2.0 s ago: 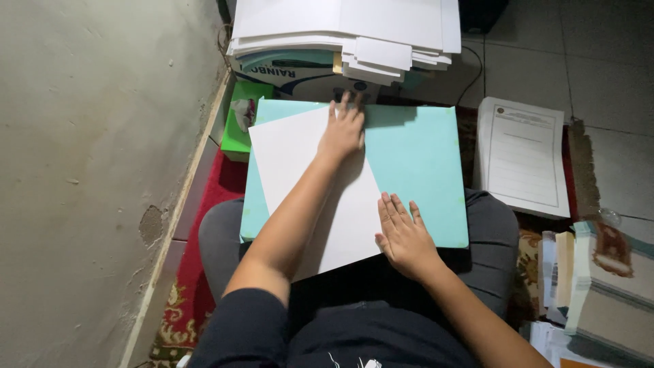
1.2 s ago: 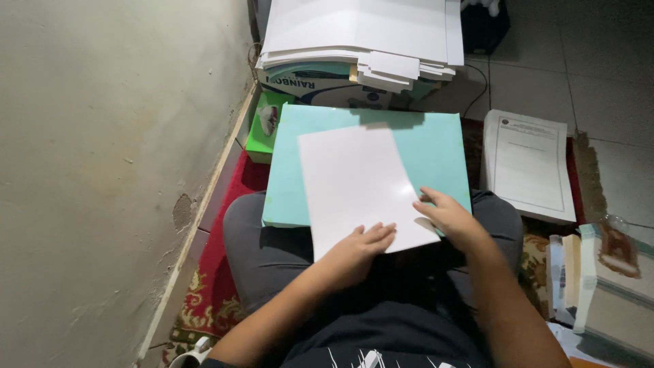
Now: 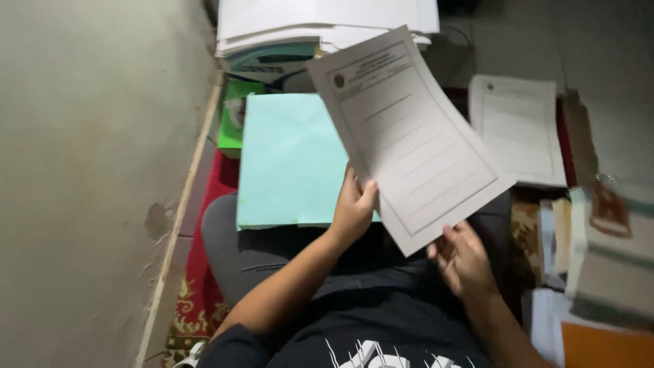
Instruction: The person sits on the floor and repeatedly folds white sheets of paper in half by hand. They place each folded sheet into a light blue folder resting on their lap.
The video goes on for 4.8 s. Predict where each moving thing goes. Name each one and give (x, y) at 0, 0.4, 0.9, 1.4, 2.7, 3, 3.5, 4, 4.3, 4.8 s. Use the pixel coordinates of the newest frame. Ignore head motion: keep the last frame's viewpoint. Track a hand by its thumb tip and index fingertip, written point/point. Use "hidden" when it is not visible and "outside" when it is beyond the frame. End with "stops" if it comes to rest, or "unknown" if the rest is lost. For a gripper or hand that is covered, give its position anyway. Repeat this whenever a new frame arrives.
white printed paper sheet: (407, 141) (510, 125) (508, 139) (522, 135) stops
left hand: (374, 182)/(365, 158) (383, 154)/(389, 148) (384, 168)/(391, 154) (400, 278)/(386, 272) (353, 132)/(346, 147) (330, 116)/(332, 138) (319, 111)/(328, 132) (315, 126)/(325, 136) (319, 120)/(334, 136) (325, 119)/(336, 133)
right hand: (446, 226)/(440, 218) (503, 175)/(511, 181) (505, 183)/(506, 182) (517, 193)/(523, 190) (391, 187)/(392, 187) (393, 187)/(394, 188) (380, 109)/(381, 110) (347, 52)/(361, 28) (359, 38)/(369, 38) (377, 39)/(371, 42)

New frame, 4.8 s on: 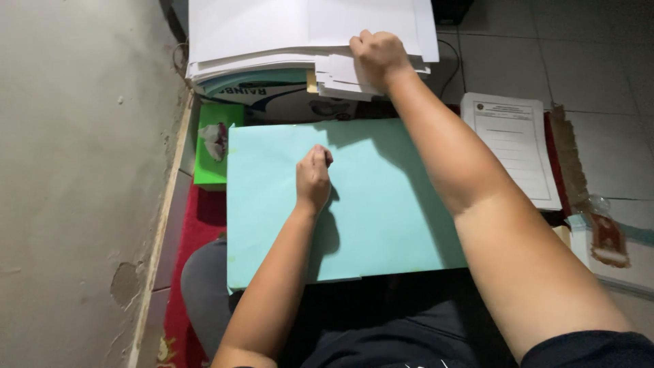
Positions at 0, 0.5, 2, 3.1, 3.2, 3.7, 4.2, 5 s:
white printed paper sheet: (307, 22) (306, 64) (302, 40) (330, 218) (329, 239) (379, 222) (332, 242) (337, 224)
left hand: (318, 151)/(331, 165) (322, 151)/(328, 144) (321, 133)/(331, 129) (337, 253)/(328, 247) (335, 272)/(325, 258) outside/(388, 346) (241, 243)/(273, 226) (377, 199)/(374, 172)
right hand: (373, 47)/(366, 51) (365, 116)/(365, 121) (333, 65)/(342, 11) (403, 285)/(411, 236) (467, 258)/(465, 227) (517, 238)/(520, 200) (387, 302)/(383, 242) (404, 268)/(404, 244)

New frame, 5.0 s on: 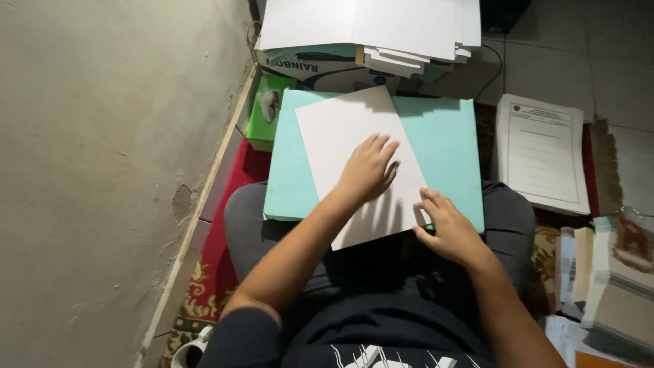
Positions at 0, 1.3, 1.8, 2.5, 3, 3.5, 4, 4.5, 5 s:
white printed paper sheet: (362, 167) (357, 182) (355, 180) (357, 180) (355, 180) (356, 179) (350, 184) (354, 178) (354, 183)
left hand: (397, 165)/(397, 142) (375, 153)/(373, 133) (373, 154)/(372, 132) (368, 155)/(366, 130) (366, 154)/(363, 129) (373, 153)/(366, 130) (385, 110)/(372, 100) (368, 145)/(367, 123) (359, 149)/(357, 124)
right hand: (415, 231)/(417, 211) (378, 152)/(382, 128) (387, 177)/(392, 152) (388, 172)/(391, 146) (367, 130)/(370, 107) (378, 152)/(382, 129) (400, 205)/(403, 178) (389, 176)/(394, 151) (361, 124)/(366, 99)

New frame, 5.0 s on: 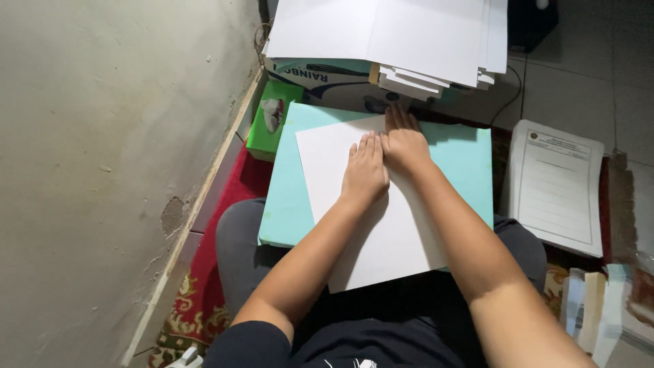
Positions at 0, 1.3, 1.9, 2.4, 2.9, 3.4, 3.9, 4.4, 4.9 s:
left hand: (378, 166)/(378, 138) (380, 163)/(378, 137) (404, 131)/(399, 108) (392, 164)/(388, 140) (382, 165)/(380, 141) (398, 166)/(391, 139) (409, 129)/(401, 105) (393, 157)/(388, 134) (382, 156)/(378, 128)
right hand: (381, 137)/(389, 109) (384, 152)/(396, 131) (411, 228)/(421, 198) (408, 210)/(416, 181) (383, 135)/(392, 110) (402, 198)/(413, 170) (409, 221)/(420, 191) (409, 212)/(419, 183) (383, 134)/(394, 109)

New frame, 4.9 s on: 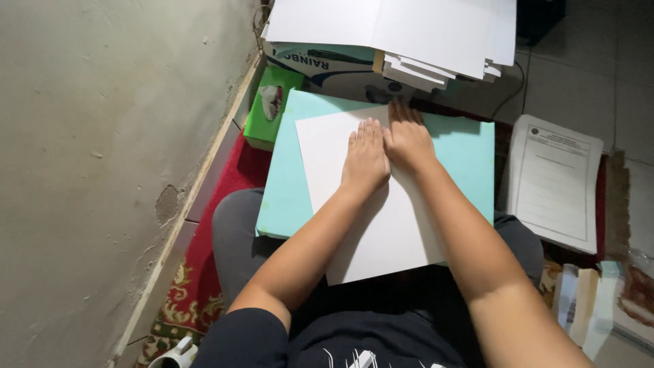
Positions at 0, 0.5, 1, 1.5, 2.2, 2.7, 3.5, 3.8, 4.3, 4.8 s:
white printed paper sheet: (366, 192) (367, 191) (361, 192) (366, 186) (368, 188) (370, 187) (391, 204) (445, 230) (426, 217) (579, 180)
left hand: (380, 153)/(376, 124) (391, 154)/(385, 121) (409, 113)/(396, 94) (400, 163)/(398, 135) (382, 157)/(385, 127) (384, 163)/(391, 138) (410, 279)/(434, 258) (410, 296)/(438, 257) (385, 242)/(387, 224) (519, 214)/(523, 196)
right hand: (381, 131)/(393, 105) (401, 181)/(412, 155) (413, 227)/(423, 197) (410, 207)/(422, 179) (395, 199)/(408, 169) (437, 225)/(447, 209) (468, 247)/(464, 226) (495, 333)/(492, 320) (485, 317)/(474, 330) (568, 254)/(573, 264)

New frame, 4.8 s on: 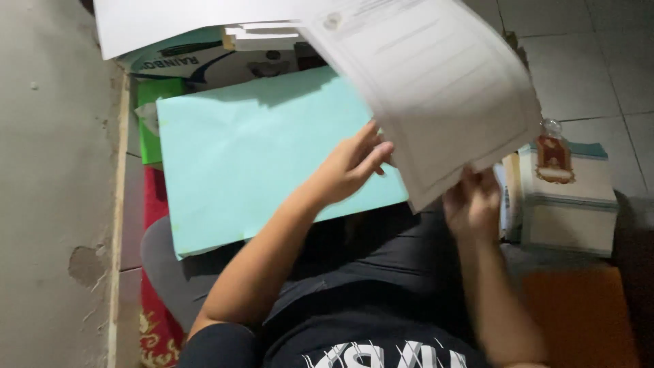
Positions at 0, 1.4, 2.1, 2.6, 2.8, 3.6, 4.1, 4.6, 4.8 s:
white printed paper sheet: (434, 87) (453, 90) stops
white printed paper sheet: (209, 14) (209, 14) outside (222, 69) (260, 111) (258, 179) (251, 184) (250, 183) (260, 180)
left hand: (392, 145)/(395, 123) (306, 96)/(312, 94) (278, 107)/(286, 108) (199, 118)/(215, 113) (253, 190)/(259, 193) (335, 311)/(356, 293) (294, 124)/(282, 98) (271, 121)/(258, 96) (266, 122)/(255, 98)
right hand: (468, 158)/(475, 165) (423, 153)/(427, 148) (320, 3)/outside (369, 137)/(356, 133) (422, 170)/(435, 150) (318, 183)/(320, 151) (314, 192)/(316, 157) (315, 185)/(314, 150) (291, 150)/(288, 117)

